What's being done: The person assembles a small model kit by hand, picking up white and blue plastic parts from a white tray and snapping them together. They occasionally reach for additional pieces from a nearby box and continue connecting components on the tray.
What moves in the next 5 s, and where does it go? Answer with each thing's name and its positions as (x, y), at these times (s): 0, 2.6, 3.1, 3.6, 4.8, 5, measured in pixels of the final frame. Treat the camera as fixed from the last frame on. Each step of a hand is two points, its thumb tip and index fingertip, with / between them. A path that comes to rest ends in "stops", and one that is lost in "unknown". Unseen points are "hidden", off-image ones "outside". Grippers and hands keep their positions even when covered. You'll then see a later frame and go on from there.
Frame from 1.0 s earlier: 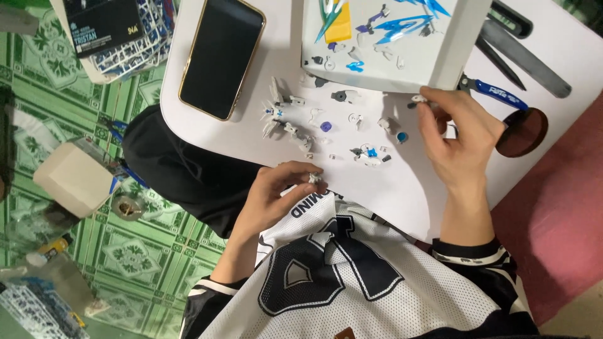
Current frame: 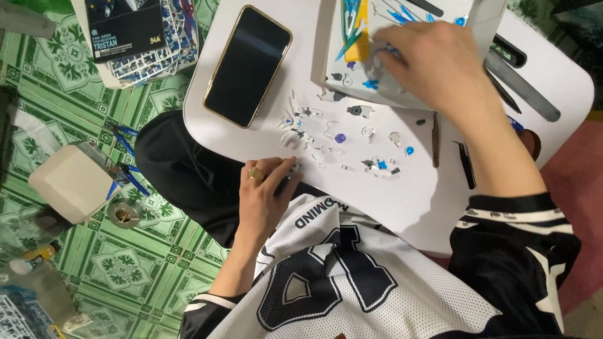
right hand: (391, 51)/(380, 41) (472, 283)/(471, 317) (541, 269)/(533, 275) (438, 76)/(428, 63) (418, 47)/(420, 36) (419, 49)/(421, 36)

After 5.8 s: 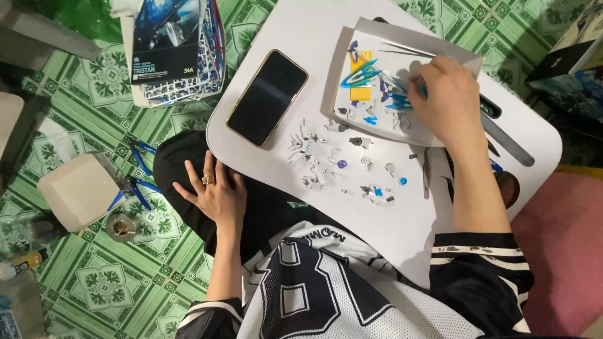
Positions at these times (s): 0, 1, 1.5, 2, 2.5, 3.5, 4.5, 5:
tiny white plastic piece: hidden hidden hidden hidden (374, 100) (382, 195) (303, 211) (311, 216)
blue and white V-shaped wing part: (399, 99) (402, 92) (411, 90) (420, 88) hidden hidden hidden hidden
left hand: (231, 171)/(221, 159) (230, 172)/(221, 160) (231, 171)/(221, 163) (230, 173)/(221, 164) (230, 173)/(220, 161) (250, 204)/(258, 196) (305, 218)/(301, 211) (311, 222)/(310, 213)
right hand: (417, 83)/(417, 82) (394, 86)/(390, 77) (378, 106)/(374, 98) (363, 107)/(355, 98) (378, 101)/(375, 98) (385, 192)/(383, 188) (325, 190)/(322, 184) (332, 198)/(330, 196)

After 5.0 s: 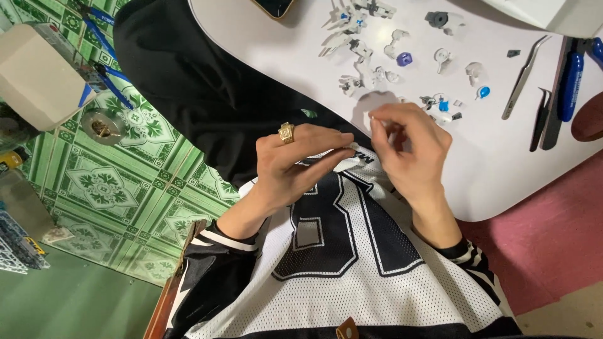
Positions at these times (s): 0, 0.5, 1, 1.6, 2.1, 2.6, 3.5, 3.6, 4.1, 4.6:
small curved white armor piece: (392, 77) (392, 77) (392, 77) (392, 77) (392, 77) (392, 77) (395, 85) (413, 94) (481, 105) (474, 125)
tiny white plastic piece: (353, 145) (365, 131) (372, 123) hidden hidden hidden hidden hidden hidden hidden
left hand: (352, 153)/(354, 142) (362, 144)/(360, 137) (364, 128)/(366, 123) (381, 128)/(384, 120) (382, 129)/(392, 121) (378, 119)/(392, 116) (364, 120)/(375, 117) (369, 118)/(381, 115) (400, 106)/(407, 102) (420, 116)/(432, 115)
right hand: (377, 116)/(376, 113) (459, 99)/(461, 94) (479, 88)/(480, 84) (444, 105)/(454, 91) (441, 103)/(444, 97) (438, 97)/(441, 91) (401, 91)/(402, 91) (420, 97)/(422, 96) (497, 105)/(491, 107) (494, 120)/(487, 124)

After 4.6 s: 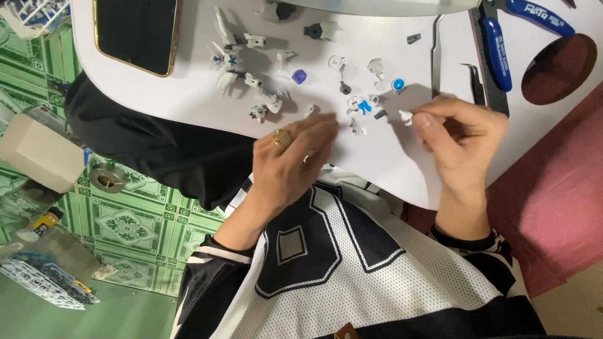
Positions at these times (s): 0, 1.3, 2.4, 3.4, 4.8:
small curved white armor piece: (406, 117) (331, 176) (319, 166) (340, 151) (337, 174)
left hand: (328, 129)/(334, 127) (302, 199)/(307, 189) (299, 200)/(307, 179) (303, 196)/(310, 178) (330, 189)/(331, 176)
right hand: (417, 110)/(414, 115) (338, 176)/(345, 174) (320, 173)/(323, 171) (349, 138)/(350, 139) (343, 175)/(339, 171)

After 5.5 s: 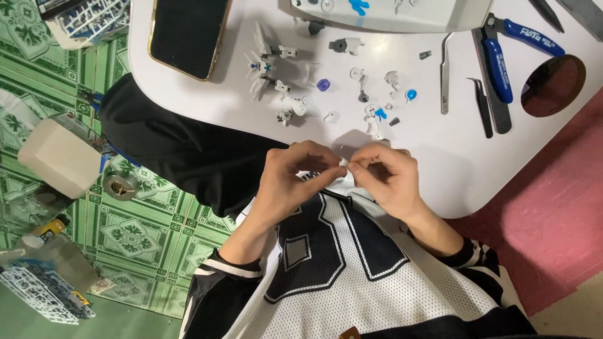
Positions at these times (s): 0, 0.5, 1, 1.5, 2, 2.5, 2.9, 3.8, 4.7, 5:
small curved white armor piece: (344, 164) (392, 147) (425, 116) (427, 122) (428, 132) (390, 154) (383, 157) (379, 170) (384, 178) (410, 125)
tiny dark grey connector: (425, 55) (425, 55) (425, 55) (428, 60) (409, 141) (380, 162) (380, 160) hidden hidden hidden
left hand: (345, 174)/(340, 162) (351, 143)/(362, 136) (390, 89)/(393, 85) (390, 61)/(404, 80) (409, 149)/(411, 145) (371, 165)/(375, 165) (364, 165)/(369, 158) (372, 181)/(377, 165) (362, 184)/(369, 179) (343, 177)/(348, 170)
right hand: (350, 166)/(348, 160) (396, 147)/(395, 150) (432, 118)/(431, 125) (434, 125)/(435, 127) (433, 135)/(431, 141) (385, 157)/(390, 159) (383, 158)/(388, 161) (376, 170)/(388, 151) (375, 172)/(385, 161) (415, 119)/(410, 121)

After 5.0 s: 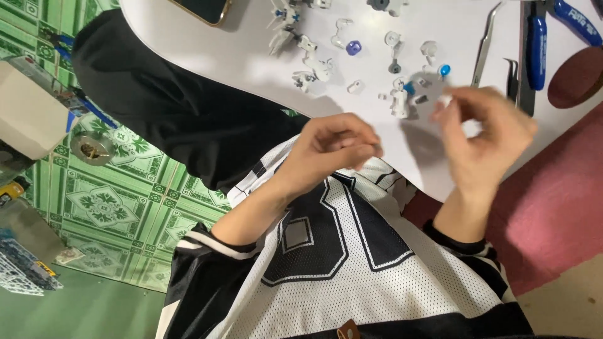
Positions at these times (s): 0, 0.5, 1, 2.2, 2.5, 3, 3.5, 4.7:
white and grey armor section: (385, 4) (385, 4) (385, 4) (425, 66) (436, 84) (357, 88) (362, 141) (363, 113)
long white model limb section: (399, 102) (399, 102) (399, 102) (447, 94) (447, 93) (503, 82) (509, 76) (457, 101)
small curved white armor piece: (444, 101) (460, 45) stops
left hand: (372, 152)/(378, 145) (320, 114)/(318, 111) (334, 106)/(337, 106) (403, 17)/(404, 12) (427, 99)/(430, 71) (366, 106)/(356, 74) (363, 153)/(370, 135) (366, 126)/(379, 105)
right hand: (450, 95)/(444, 97) (467, 48)/(468, 43) (454, 64)/(451, 67) (446, 97)/(468, 89) (447, 96)/(461, 85) (497, 78)/(520, 70) (503, 77)/(510, 64) (445, 99)/(451, 86)

